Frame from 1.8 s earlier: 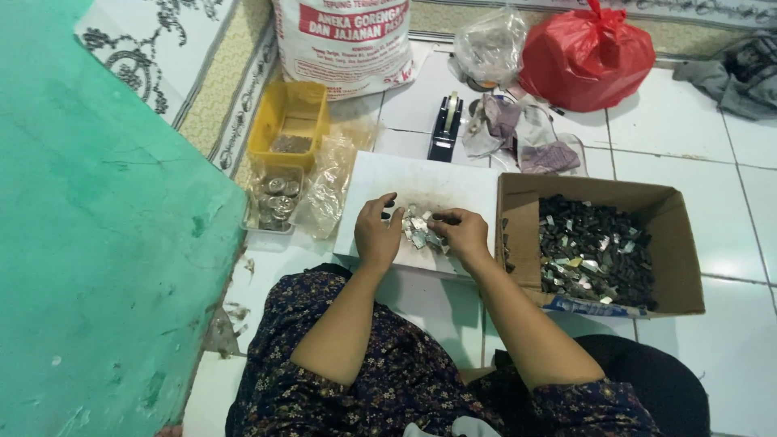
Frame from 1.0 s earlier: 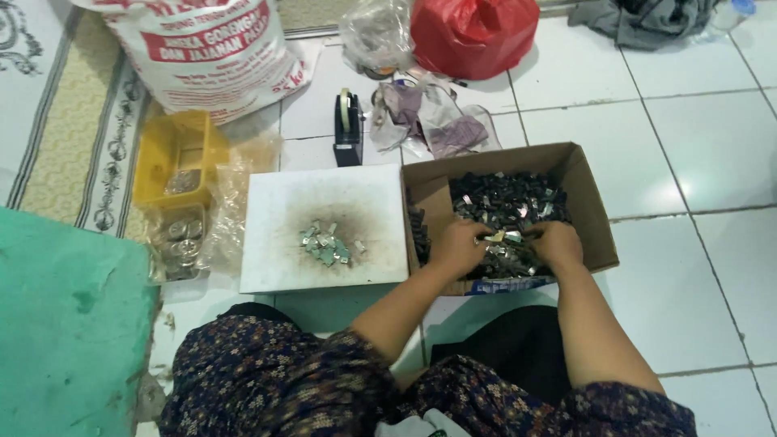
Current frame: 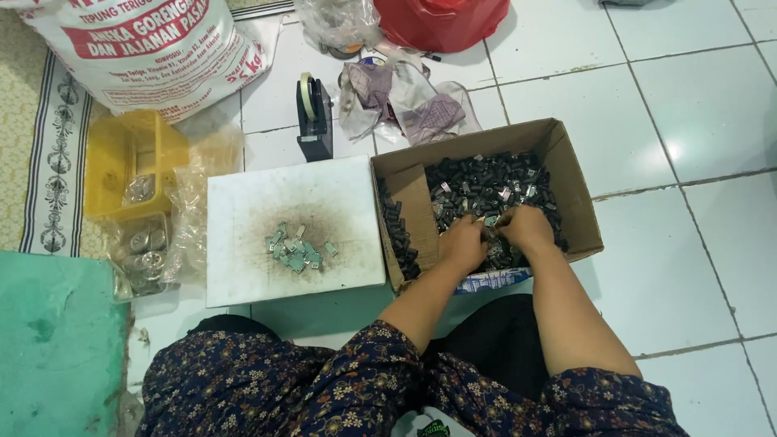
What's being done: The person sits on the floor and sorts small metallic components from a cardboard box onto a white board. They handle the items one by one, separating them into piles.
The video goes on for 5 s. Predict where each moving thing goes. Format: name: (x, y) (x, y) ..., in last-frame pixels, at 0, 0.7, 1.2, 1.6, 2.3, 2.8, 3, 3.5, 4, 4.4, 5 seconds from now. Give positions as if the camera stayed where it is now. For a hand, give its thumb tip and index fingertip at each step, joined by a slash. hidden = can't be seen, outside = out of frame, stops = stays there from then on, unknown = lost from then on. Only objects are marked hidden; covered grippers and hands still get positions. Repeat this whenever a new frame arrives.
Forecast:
small silver metal piece: (490, 221) (495, 213) (488, 216) (487, 211) (348, 254) (277, 238) hidden hidden hidden hidden hidden
left hand: (484, 245)/(481, 235) (479, 218)/(488, 211) (484, 218)/(480, 213) (486, 214)/(481, 211) (346, 267)/(339, 252) (274, 247)/(268, 237) (266, 238)/(255, 231) (356, 231)/(355, 219) (485, 234)/(487, 231) (478, 231)/(483, 219) (478, 228)/(479, 226)
right hand: (502, 230)/(501, 223) (501, 214)/(501, 209) (496, 225)/(496, 211) (493, 220)/(496, 209) (352, 263)/(353, 255) (276, 249)/(284, 238) (297, 236)/(298, 224) (487, 205)/(492, 192) (508, 234)/(509, 218) (505, 223)/(499, 208) (505, 224)/(501, 219)

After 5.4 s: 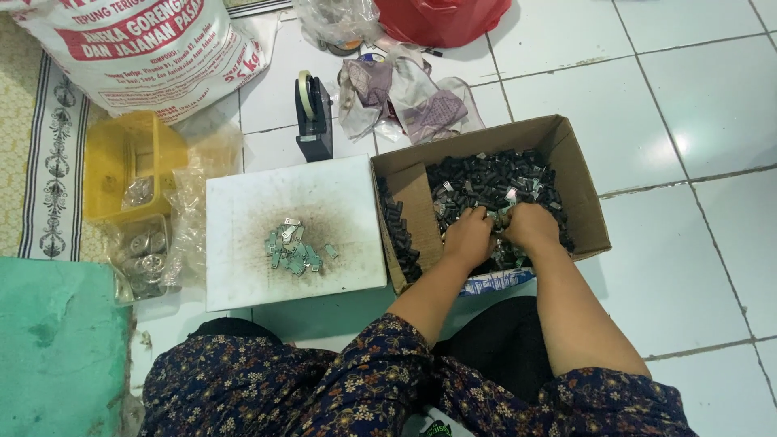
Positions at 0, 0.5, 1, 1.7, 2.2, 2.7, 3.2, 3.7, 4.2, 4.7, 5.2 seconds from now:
small silver metal piece: hidden (498, 224) (502, 221) (480, 207) (451, 212) (327, 262) (287, 234) hidden hidden hidden hidden
left hand: (490, 238)/(487, 229) (487, 235)/(489, 217) (486, 226)/(490, 213) (479, 209)/(473, 206) (453, 221)/(442, 209) (328, 275)/(314, 255) (275, 245)/(270, 228) (304, 254)/(302, 238) (476, 238)/(482, 229) (482, 247)/(486, 236) (482, 241)/(486, 234)
right hand: (511, 233)/(508, 225) (506, 241)/(506, 230) (510, 227)/(512, 215) (482, 215)/(479, 213) (458, 224)/(454, 220) (338, 269)/(340, 263) (304, 235)/(305, 226) (400, 229)/(401, 218) (509, 233)/(517, 223) (507, 239)/(505, 231) (501, 240)/(500, 227)

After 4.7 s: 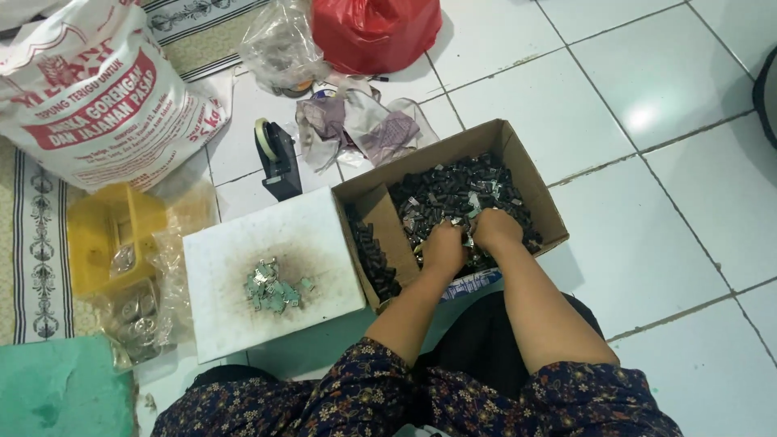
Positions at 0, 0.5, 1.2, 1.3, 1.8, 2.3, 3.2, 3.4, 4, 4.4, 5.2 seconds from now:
small silver metal piece: hidden (460, 226) (458, 225) (458, 225) (451, 221) (338, 254) (245, 274) hidden hidden hidden hidden
left hand: (458, 248)/(461, 236) (456, 242)/(459, 234) (467, 231)/(453, 215) (465, 230)/(452, 214) (460, 226)/(445, 211) (349, 262)/(334, 242) (232, 290)/(229, 273) (254, 284)/(248, 268) (444, 244)/(452, 234) (446, 247)/(443, 230) (440, 233)/(445, 224)
right hand: (480, 235)/(477, 228) (473, 238)/(471, 226) (464, 225)/(468, 214) (464, 224)/(469, 213) (459, 223)/(463, 214) (351, 258)/(354, 242) (272, 262)/(266, 252) (321, 242)/(316, 229) (473, 228)/(471, 212) (469, 236)/(467, 224) (453, 230)/(453, 220)

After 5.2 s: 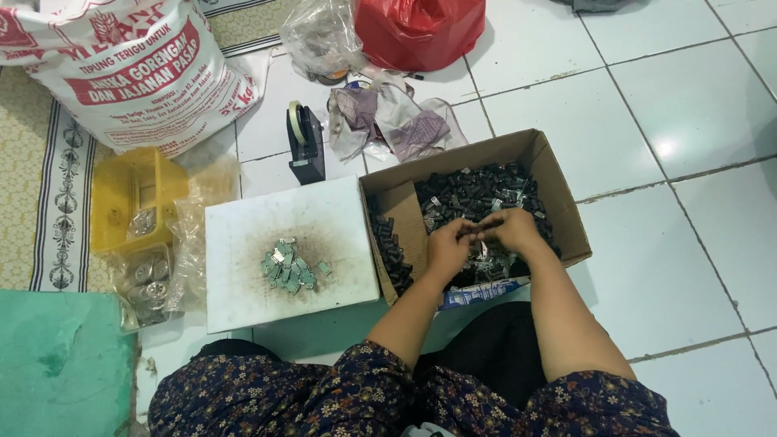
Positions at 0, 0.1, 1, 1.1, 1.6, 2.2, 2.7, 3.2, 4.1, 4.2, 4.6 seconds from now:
small silver metal piece: (477, 231) (474, 225) (472, 219) (471, 216) (318, 255) (280, 246) hidden hidden hidden hidden hidden
left hand: (469, 235)/(475, 227) (469, 229)/(472, 221) (474, 220)/(465, 214) (469, 218)/(461, 211) (314, 265)/(307, 252) (250, 253)/(256, 250) (321, 250)/(319, 238) (462, 250)/(469, 241) (457, 244)/(461, 240) (456, 246)/(460, 241) (454, 241)/(463, 231)
right hand: (481, 234)/(482, 224) (481, 228)/(481, 220) (477, 218)/(477, 215) (475, 217)/(474, 213) (318, 260)/(323, 250) (291, 241)/(289, 234) (409, 220)/(409, 209) (485, 241)/(480, 232) (481, 244)/(478, 226) (482, 243)/(478, 225) (484, 237)/(479, 222)

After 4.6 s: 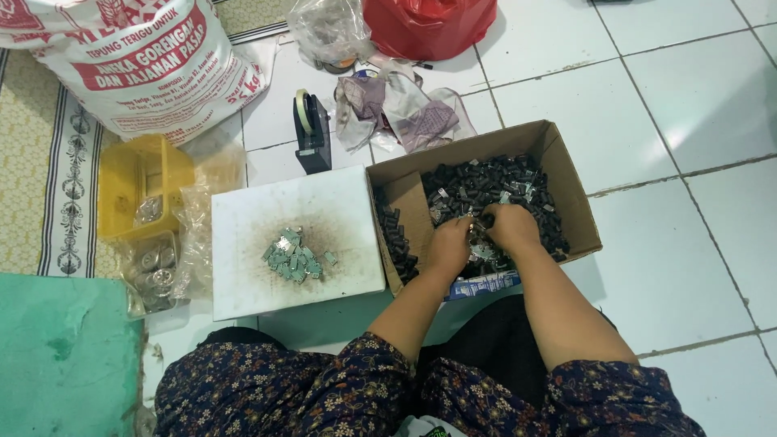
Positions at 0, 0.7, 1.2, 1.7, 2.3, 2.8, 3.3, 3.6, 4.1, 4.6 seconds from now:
small silver metal piece: hidden (473, 215) (475, 215) (396, 213) (280, 244) (288, 241) hidden hidden hidden hidden
left hand: (462, 234)/(471, 224) (464, 222)/(467, 208) (475, 219)/(465, 203) (402, 222)/(388, 203) (275, 260)/(262, 246) (261, 253)/(258, 236) (334, 244)/(329, 226) (447, 248)/(455, 233) (460, 236)/(465, 232) (462, 255)/(463, 248)
right hand: (492, 230)/(487, 214) (490, 217)/(490, 210) (484, 211)/(481, 203) (408, 209)/(408, 196) (289, 246)/(294, 243) (301, 238)/(303, 227) (481, 198)/(490, 185) (479, 235)/(482, 221) (486, 230)/(485, 232) (486, 228)/(486, 223)

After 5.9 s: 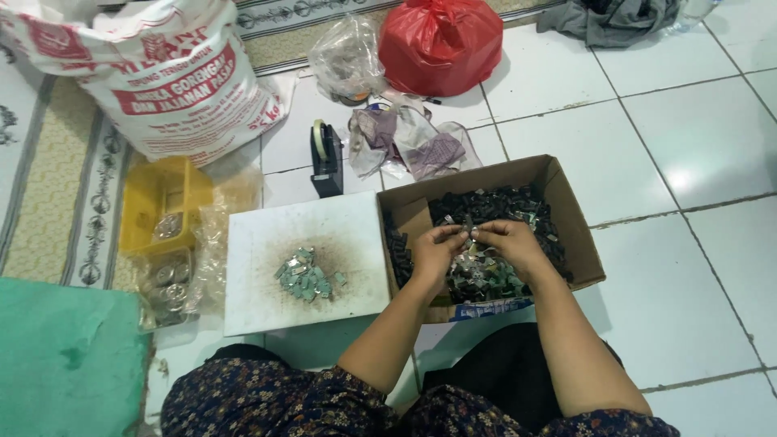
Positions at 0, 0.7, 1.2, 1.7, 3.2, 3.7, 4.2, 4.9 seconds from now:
small silver metal piece: (471, 232) (296, 262) hidden hidden hidden hidden hidden hidden
left hand: (469, 233)/(461, 228) (294, 273)/(287, 265) (289, 268)/(280, 252) (450, 268)/(455, 254) (478, 259)/(477, 253) (476, 261)/(480, 252) (484, 267)/(480, 249) (468, 253)/(470, 246)
right hand: (472, 234)/(474, 231) (301, 270)/(307, 262) (343, 266)/(342, 253) (507, 270)/(506, 260) (489, 260)/(490, 251) (485, 262)/(489, 254) (484, 252)/(487, 250) (489, 249)/(494, 240)

